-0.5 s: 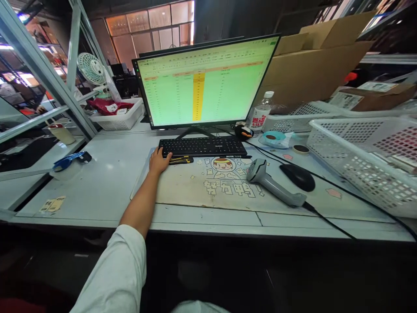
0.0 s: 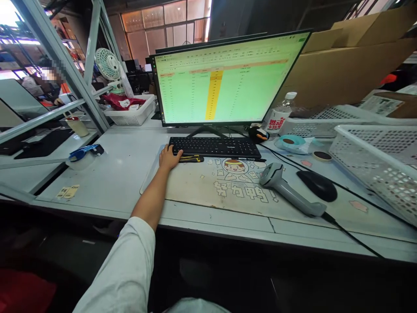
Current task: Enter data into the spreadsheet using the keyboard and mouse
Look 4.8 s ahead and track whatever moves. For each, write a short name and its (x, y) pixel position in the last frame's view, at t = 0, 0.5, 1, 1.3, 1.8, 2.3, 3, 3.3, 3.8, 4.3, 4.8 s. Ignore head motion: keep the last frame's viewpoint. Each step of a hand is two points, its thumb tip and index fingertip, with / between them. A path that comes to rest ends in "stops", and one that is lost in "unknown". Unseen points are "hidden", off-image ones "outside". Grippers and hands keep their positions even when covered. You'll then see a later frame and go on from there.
left hand: (181, 150)/(173, 145) (179, 151)/(173, 148) (180, 151)/(175, 145) (183, 151)/(176, 145) (185, 150)/(178, 144) (187, 151)/(181, 143) (190, 149)/(183, 144) (186, 148)/(181, 143) (181, 146)/(178, 144) (185, 148)/(178, 142) (185, 149)/(178, 143)

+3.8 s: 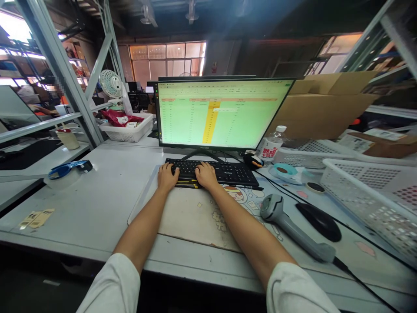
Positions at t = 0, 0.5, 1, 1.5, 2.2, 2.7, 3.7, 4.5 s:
left hand: (177, 168)/(173, 165) (181, 170)/(174, 163) (181, 171)/(173, 164) (177, 175)/(171, 167) (231, 178)/(222, 167) (234, 179)/(222, 168) (179, 170)/(175, 163) (178, 170)/(174, 164)
right hand: (197, 168)/(195, 167) (219, 182)/(216, 177) (221, 184)/(217, 178) (296, 183)/(289, 179) (319, 216)/(318, 212) (313, 218)/(312, 210) (307, 217)/(305, 204) (310, 216)/(305, 204)

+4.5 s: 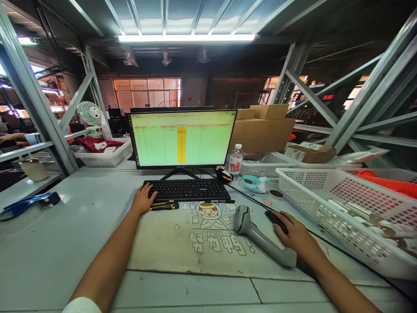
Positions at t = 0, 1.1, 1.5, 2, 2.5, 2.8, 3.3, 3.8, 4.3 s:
left hand: (155, 192)/(152, 186) (149, 190)/(149, 186) (141, 193)/(144, 185) (142, 192)/(142, 186) (142, 192)/(141, 184) (143, 192)/(142, 185) (143, 193)/(143, 185) stops

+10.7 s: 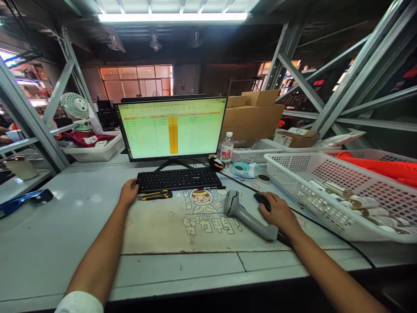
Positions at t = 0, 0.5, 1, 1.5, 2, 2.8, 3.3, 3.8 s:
right hand: (260, 202)/(259, 194) (260, 202)/(258, 194) (260, 202)/(258, 194) (260, 202)/(258, 193) (259, 201)/(258, 192) (231, 181)/(232, 166) (196, 186)/(196, 175) (199, 191)/(198, 183)

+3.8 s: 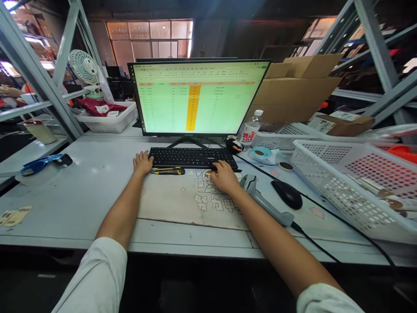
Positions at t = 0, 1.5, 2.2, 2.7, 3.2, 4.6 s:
black computer mouse: (287, 194) (286, 188) (286, 189) (286, 188) (285, 188) (279, 189)
right hand: (213, 171)/(213, 163) (278, 189)/(277, 180) (278, 189)/(276, 181) (279, 189)/(281, 180) (278, 189)/(280, 179) (273, 190)/(276, 183)

